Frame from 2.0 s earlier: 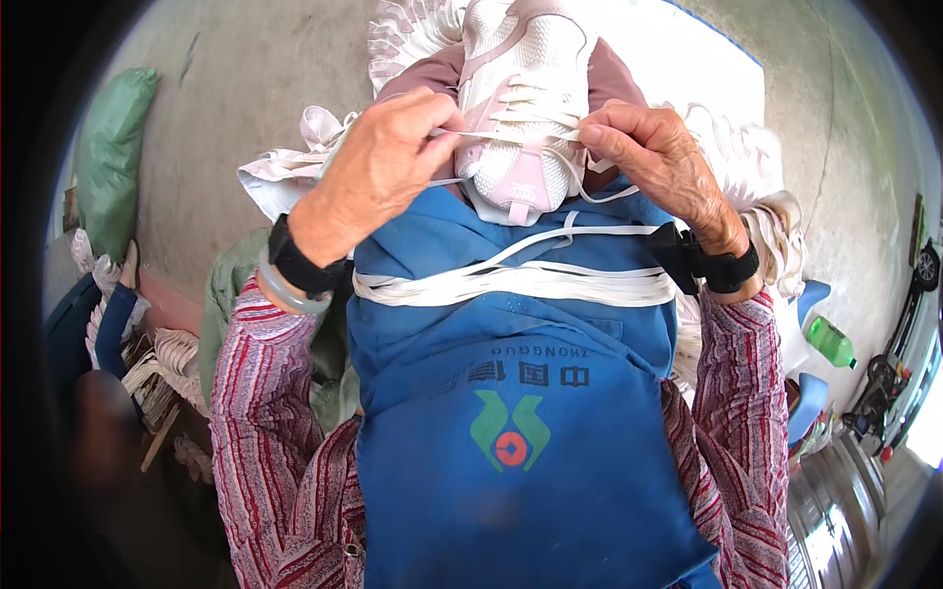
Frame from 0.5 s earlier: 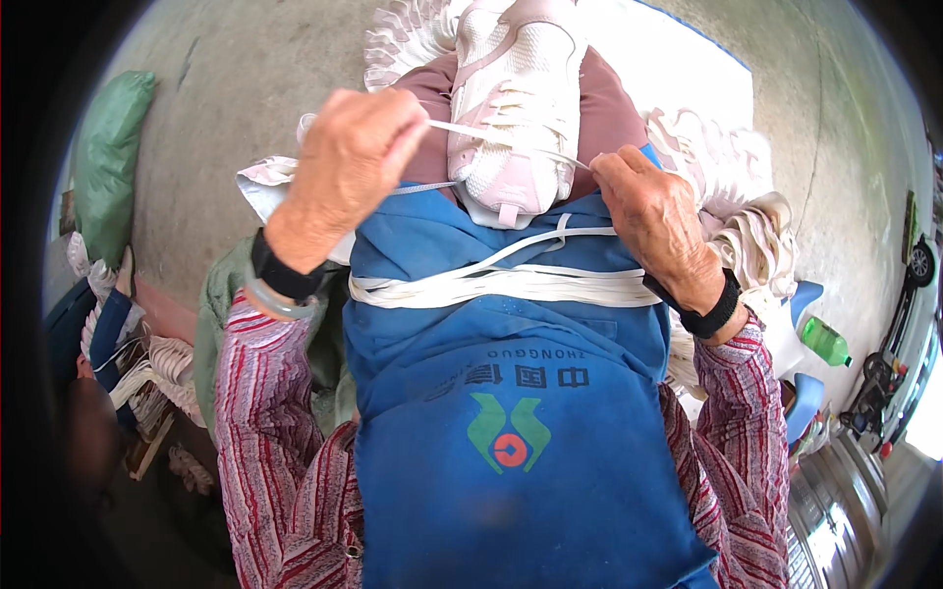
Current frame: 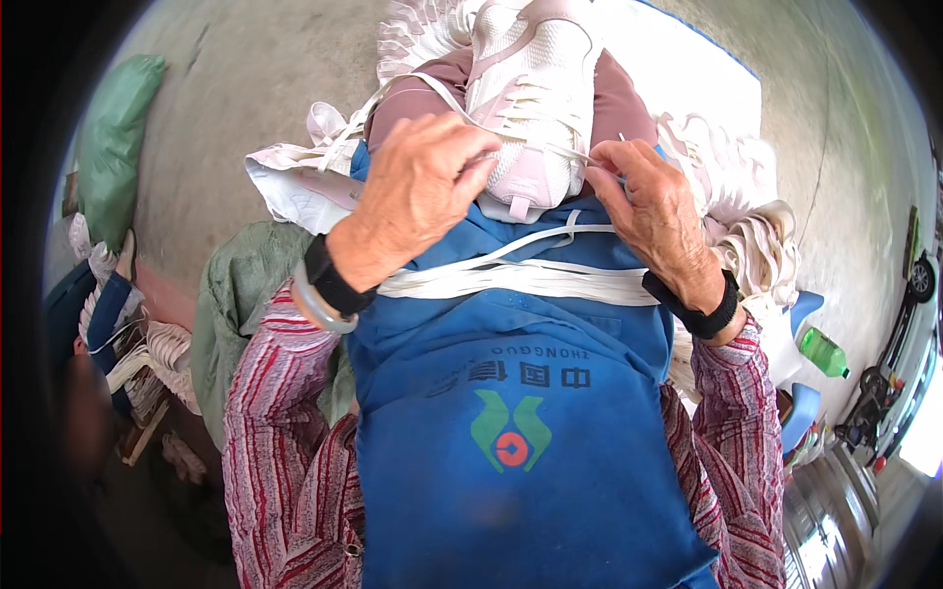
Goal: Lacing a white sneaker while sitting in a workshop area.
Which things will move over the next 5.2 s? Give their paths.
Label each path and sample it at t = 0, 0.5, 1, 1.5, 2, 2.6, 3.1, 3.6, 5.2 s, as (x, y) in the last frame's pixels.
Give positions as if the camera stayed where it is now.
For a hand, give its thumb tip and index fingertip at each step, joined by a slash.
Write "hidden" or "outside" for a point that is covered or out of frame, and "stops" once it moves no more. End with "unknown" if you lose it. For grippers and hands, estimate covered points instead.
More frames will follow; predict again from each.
white shoelace: (528, 140) (532, 140) (543, 146) (525, 137) (527, 131) (520, 136) (517, 136) (507, 136) (521, 135)
left hand: (472, 160)/(490, 140) (502, 144)/(513, 123) (499, 157)/(515, 146) (485, 120)/(478, 97) (481, 141)/(468, 132) (466, 149)/(459, 144) (457, 156)/(456, 142) (346, 150)/(346, 150) (485, 121)/(465, 143)
right hand: (596, 174)/(598, 161) (585, 169)/(585, 161) (606, 193)/(606, 188) (549, 187)/(572, 144) (571, 156)/(581, 138) (561, 169)/(582, 152) (575, 192)/(567, 145) (593, 188)/(597, 159) (644, 137)/(642, 126)

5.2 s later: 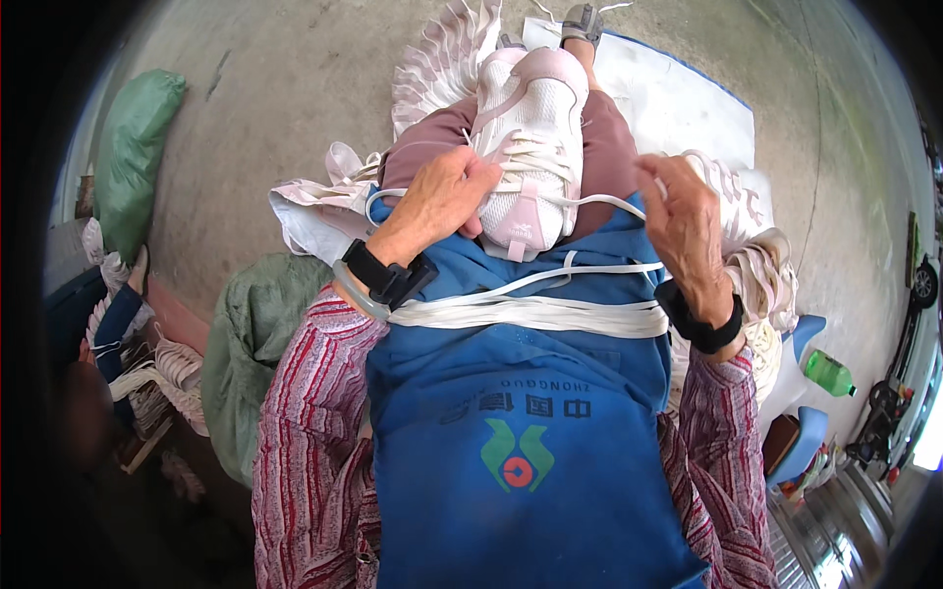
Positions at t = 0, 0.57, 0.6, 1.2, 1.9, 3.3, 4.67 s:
left hand: (499, 166)/(480, 187) (476, 160)/(475, 170) (464, 159)/(471, 160) (166, 247)/(171, 204) (452, 211)/(461, 217) (465, 176)/(474, 165) (484, 201)/(472, 170)
right hand: (640, 179)/(638, 169) (613, 202)/(600, 191) (612, 207)/(597, 195) (684, 188)/(677, 147) (607, 244)/(593, 231) (595, 216)/(591, 208) (585, 207)/(601, 196)

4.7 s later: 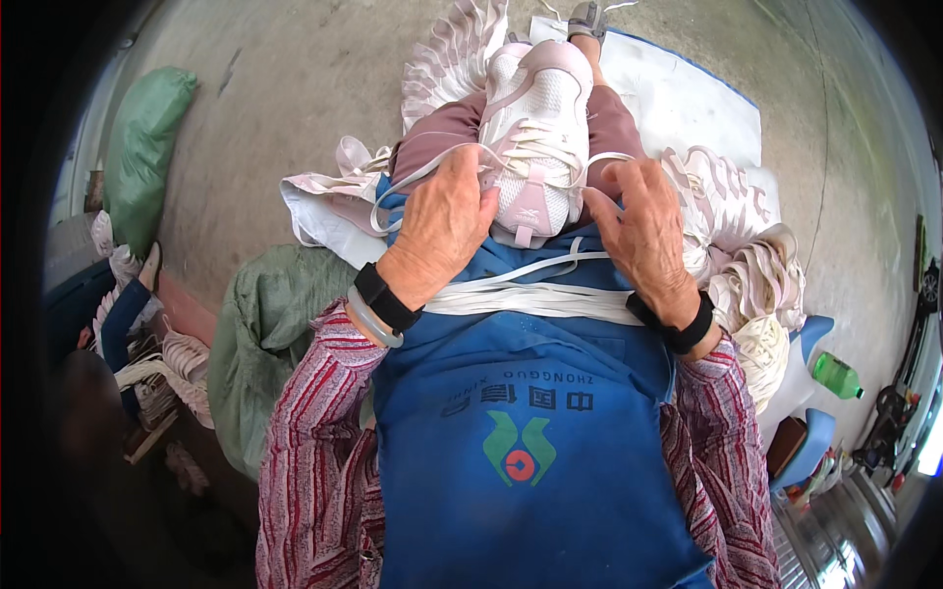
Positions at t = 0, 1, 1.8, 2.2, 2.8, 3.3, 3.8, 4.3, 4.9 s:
white shoelace: (533, 168) (540, 161) (544, 155) (546, 157) (538, 154) (533, 144) (532, 174) (537, 168) (538, 167)
left hand: (493, 190)/(481, 159) (484, 188)/(491, 165) (510, 182)/(510, 171) (509, 179)/(507, 174) (500, 180)/(491, 158) (496, 177)/(492, 165) (534, 251)/(523, 261) (563, 347)/(534, 351) (492, 169)/(496, 166)
right hand: (592, 196)/(608, 185) (589, 204)/(590, 196) (578, 201)/(576, 185) (541, 247)/(540, 233) (520, 191)/(529, 188) (511, 180)/(524, 181) (539, 346)/(545, 346) (535, 262)/(550, 270) (524, 274)/(535, 280)

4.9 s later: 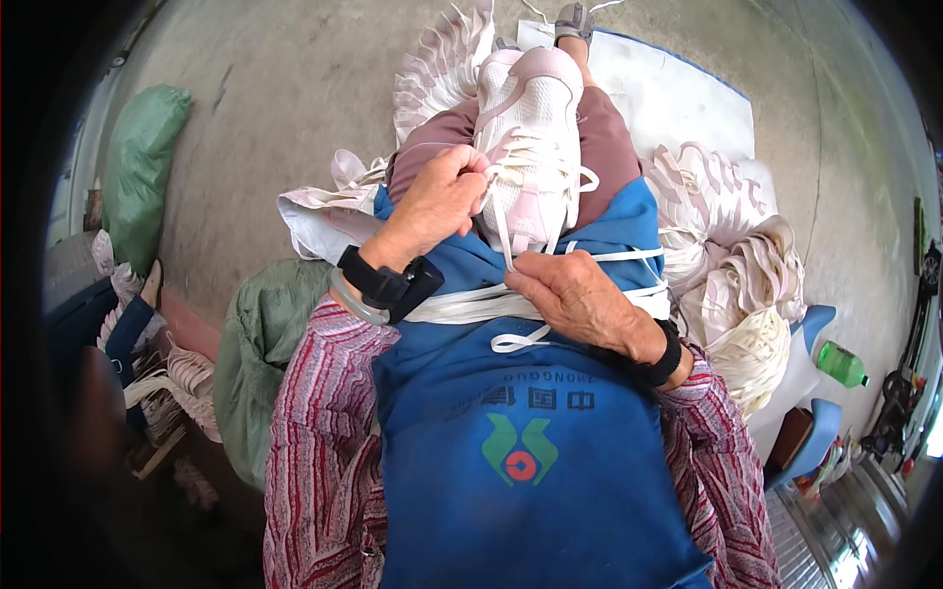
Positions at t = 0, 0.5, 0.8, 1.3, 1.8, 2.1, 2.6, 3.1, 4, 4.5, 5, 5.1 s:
white shoelace: (525, 174) (523, 180) (519, 182) (520, 182) (530, 187) (537, 181) (526, 173) (527, 181) (510, 188) (522, 174) stops
left hand: (479, 179)/(484, 175) (480, 183)/(475, 194) (535, 215)/(539, 245) (523, 234)/(529, 261) (482, 186)/(481, 172) (497, 145)/(491, 142) (484, 167)/(479, 162) (476, 165)/(470, 162) (487, 244)/(471, 229) (538, 262)/(522, 239) (522, 256)/(509, 248) (518, 253)/(507, 246)
right hand: (515, 280)/(527, 286) (513, 323)/(528, 325) (483, 362)/(512, 358) (589, 204)/(584, 193) (590, 193)/(587, 186) (594, 173)/(592, 183) (572, 159)/(563, 165) (597, 161)/(590, 163) (588, 281)/(577, 274) outside outside outside

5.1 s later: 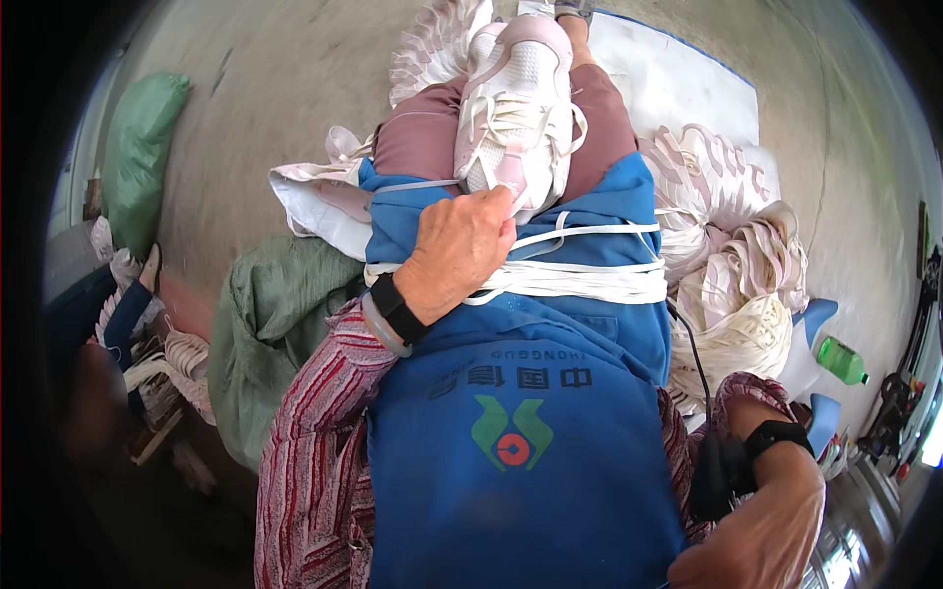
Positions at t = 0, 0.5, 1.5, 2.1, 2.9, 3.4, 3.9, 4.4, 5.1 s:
white shoelace: (510, 140) (514, 153) (508, 162) (512, 180) (509, 161) (513, 163) (516, 165) (507, 141) (502, 144)
left hand: (511, 223)/(499, 215) (534, 244)/(527, 241) (431, 186)/(446, 209) (500, 258)/(506, 287) (476, 235)/(487, 215) (458, 228)/(477, 199) (440, 225)/(439, 218) (475, 110)/(507, 136) (516, 217)/(542, 171)
right hand: outside (553, 238)/(541, 252) (581, 196)/(568, 219) (521, 235)/(511, 227) (533, 264)/(529, 252) (565, 247)/(554, 231) (558, 282)/(565, 281) (590, 205)/(566, 194) (507, 249)/(476, 203)

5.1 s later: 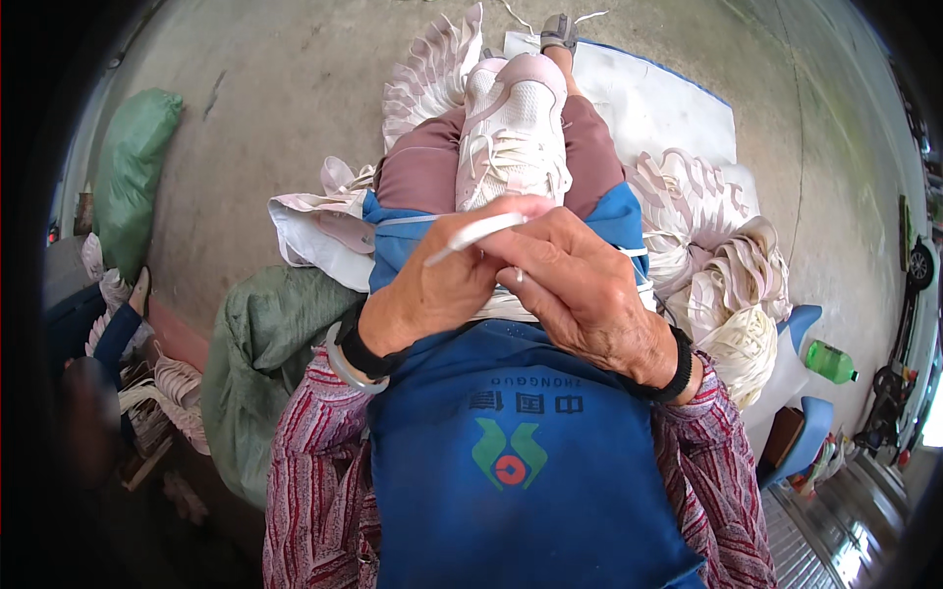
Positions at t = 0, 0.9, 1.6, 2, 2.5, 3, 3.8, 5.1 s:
white shoelace: (504, 184) (492, 155) (518, 161) (501, 187) (489, 168) (517, 171) (521, 187) (510, 180)
left hand: (516, 251)/(540, 208) (504, 187)/(488, 187) (530, 164)/(518, 203) (468, 178)/(461, 208) (506, 193)/(498, 217) (522, 88)/(531, 111) (287, 353)/(377, 356) (477, 182)/(467, 174)
right hand: (512, 283)/(485, 241) (550, 148)/(534, 105) (572, 178)/(570, 167) (554, 205)/(570, 181) (542, 216)/(533, 169) (635, 109)/(593, 115) (600, 221)/(577, 221) (563, 186)/(562, 169)

